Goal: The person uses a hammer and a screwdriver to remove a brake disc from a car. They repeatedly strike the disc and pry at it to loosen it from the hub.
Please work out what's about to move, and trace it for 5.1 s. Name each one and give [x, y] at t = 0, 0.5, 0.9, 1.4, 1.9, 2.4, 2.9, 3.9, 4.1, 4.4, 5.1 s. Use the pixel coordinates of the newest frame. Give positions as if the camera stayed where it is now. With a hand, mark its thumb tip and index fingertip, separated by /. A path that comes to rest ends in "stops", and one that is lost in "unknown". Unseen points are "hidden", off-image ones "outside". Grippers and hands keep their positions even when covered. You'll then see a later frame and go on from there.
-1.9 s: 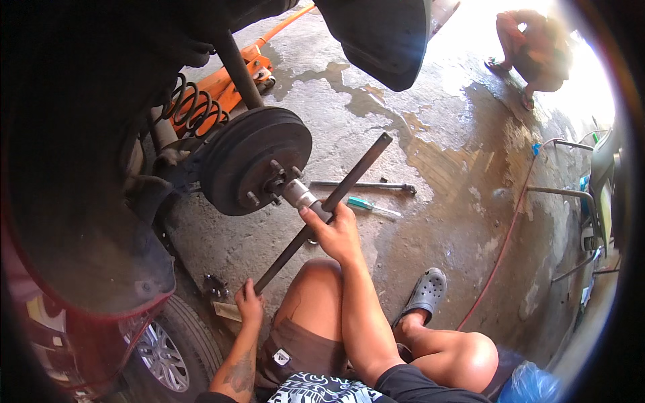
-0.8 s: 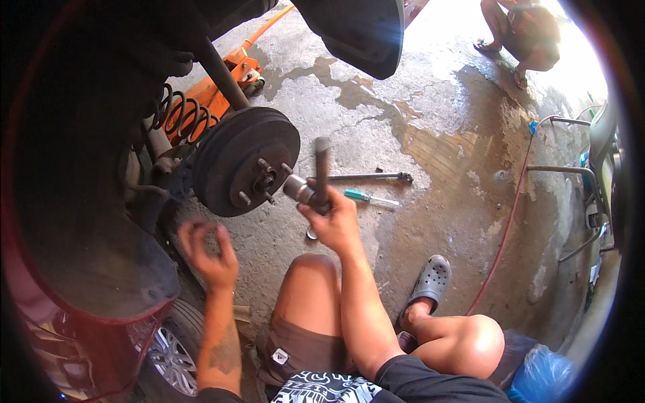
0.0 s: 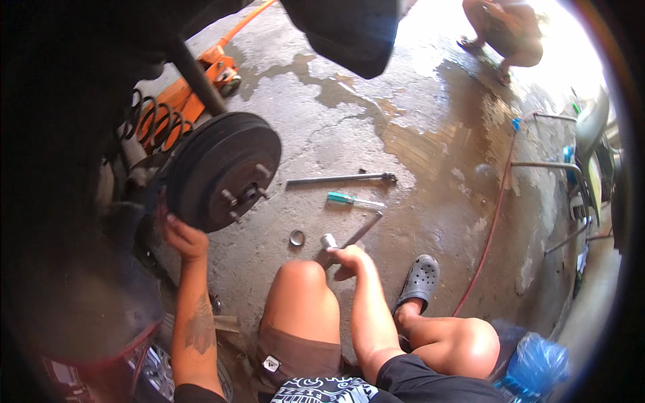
T-handle socket wrench: [341, 249] [350, 257] [350, 257] [350, 257] [350, 257] [348, 252] [344, 255] [311, 229] [295, 232] [282, 227] [274, 220]
left hand: [170, 213]/[168, 189] [222, 123]/[200, 122] [209, 126]/[191, 125] [209, 125]/[192, 126] [216, 120]/[191, 121] [219, 124]/[192, 126] [219, 123]/[194, 125] [211, 138]/[197, 144] [226, 251]/[218, 252] [243, 293]/[245, 295] [278, 271]/[273, 256]
right hand: [330, 251]/[340, 261] [247, 192]/[254, 200] [241, 198]/[252, 194] [236, 196]/[251, 181] [233, 197]/[246, 184] [336, 241]/[345, 254] [339, 249]/[341, 268] [328, 202]/[318, 207] [306, 205]/[295, 215] [293, 203]/[284, 212] [250, 218]/[265, 204]

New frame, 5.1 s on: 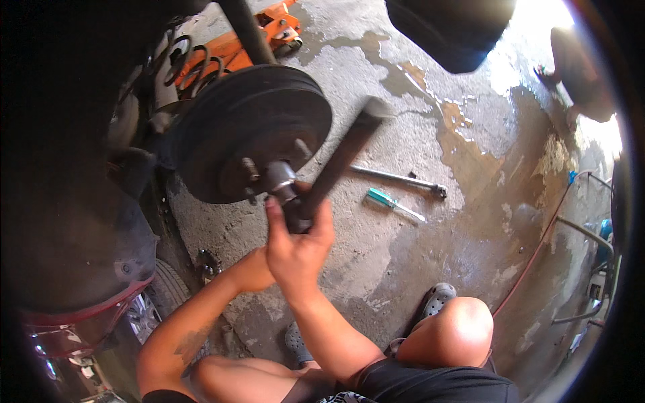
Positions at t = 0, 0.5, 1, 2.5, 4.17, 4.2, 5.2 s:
T-handle socket wrench: [300, 210] [313, 207] [318, 205] [387, 190] [369, 182] stops
left hand: [290, 262]/[290, 242] [383, 178]/[388, 168] [336, 191]/[358, 191] [261, 180]/[286, 180] [239, 181]/[272, 172] [240, 178]/[273, 170] [247, 172]/[277, 170]
right hand: [272, 201]/[295, 189] [283, 223]/[270, 205] [239, 225]/[239, 208] [360, 191]/[354, 182] [346, 189]/[346, 185] stops

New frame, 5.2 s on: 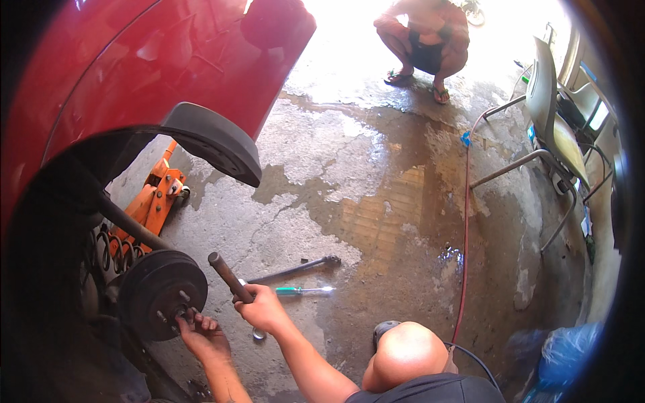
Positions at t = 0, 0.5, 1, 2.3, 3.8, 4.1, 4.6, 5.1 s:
T-handle socket wrench: [245, 296] [240, 296] [255, 288] [289, 321] stops
small hub nut: [188, 315] [189, 319] [208, 327] hidden [278, 350] stops
left hand: [172, 316]/[189, 309] [176, 315]/[190, 314] [210, 324]/[211, 322] [173, 323]/[189, 316] outside outside outside outside
right hand: [238, 302]/[239, 299] [234, 304]/[236, 298] [253, 300]/[251, 295] [185, 285]/[198, 295] [199, 262]/[202, 269] [207, 262]/[213, 266] [233, 264]/[241, 265] [280, 272]/[287, 267]

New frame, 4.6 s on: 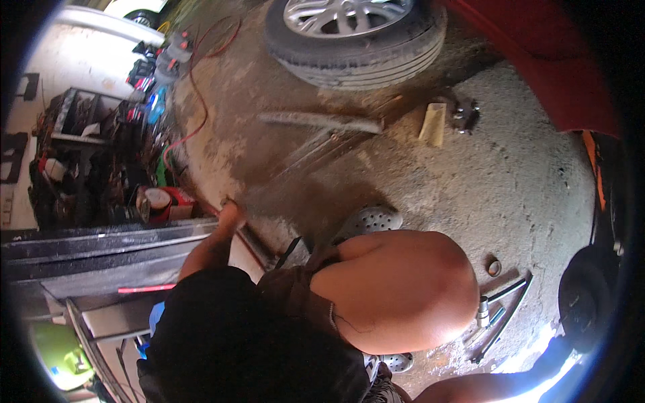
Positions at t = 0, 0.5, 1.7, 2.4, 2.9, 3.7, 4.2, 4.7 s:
metal hammer: [256, 247] [250, 236] [499, 349] [526, 333] [536, 331] [496, 356] [483, 335] [481, 338]
left hand: [243, 207]/[233, 209] [268, 231]/[268, 240] [480, 307]/[497, 301] unknown
right hand: [547, 328]/[541, 328] [511, 359]/[507, 357] [470, 334]/[495, 323] [519, 341]/[524, 341] [528, 342]/[532, 344] [512, 354]/[514, 359] [489, 344]/[494, 345] [480, 344]/[495, 338]

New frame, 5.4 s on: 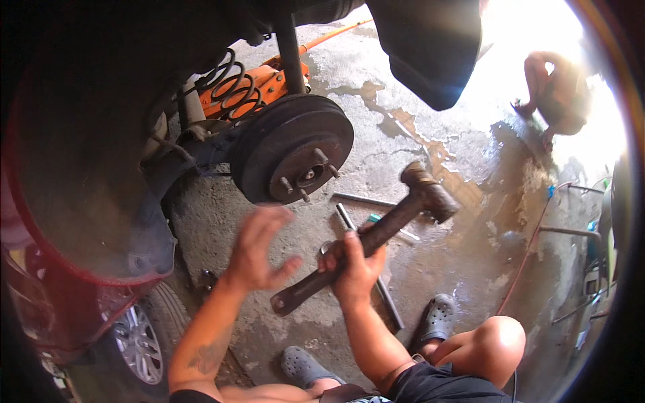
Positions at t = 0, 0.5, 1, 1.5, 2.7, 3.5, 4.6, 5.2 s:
metal hammer: [383, 230] [331, 211] [324, 218] [322, 225] [320, 206] [329, 219] [387, 232] [401, 220]
left hand: [298, 258]/[290, 220] [294, 291]/[280, 284] [276, 281]/[268, 275] [279, 267]/[273, 263] [288, 275]/[279, 276] [285, 283]/[277, 279] [251, 188]/[207, 166] [327, 124]/[317, 97]
right hand: [347, 229]/[357, 226] [302, 227]/[312, 222] [298, 229]/[304, 229] [304, 218]/[309, 223] [298, 217]/[307, 223] [302, 226]/[309, 230] [362, 233]/[368, 234] [373, 230]/[380, 229]

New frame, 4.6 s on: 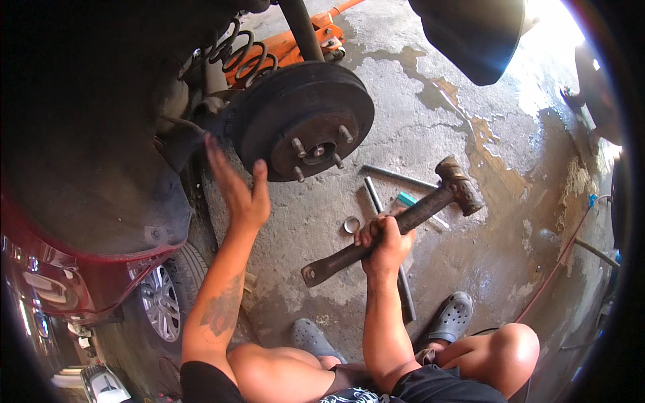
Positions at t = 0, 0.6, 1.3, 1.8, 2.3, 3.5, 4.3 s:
metal hammer: [408, 220] [424, 211] [349, 196] [340, 190] [365, 201] [380, 222] [365, 203]
left hand: [259, 163]/[215, 141] [340, 95]/[331, 64] [312, 253]/[308, 231] [309, 237]/[300, 236] [314, 243]/[304, 237] [305, 240]/[295, 237] [318, 250]/[305, 251]
right hand: [381, 217]/[388, 219] [391, 218]/[399, 217] [320, 211]/[327, 213] [323, 195]/[334, 191] [324, 205]/[330, 208] [326, 199]/[332, 210] [332, 209]/[334, 219]

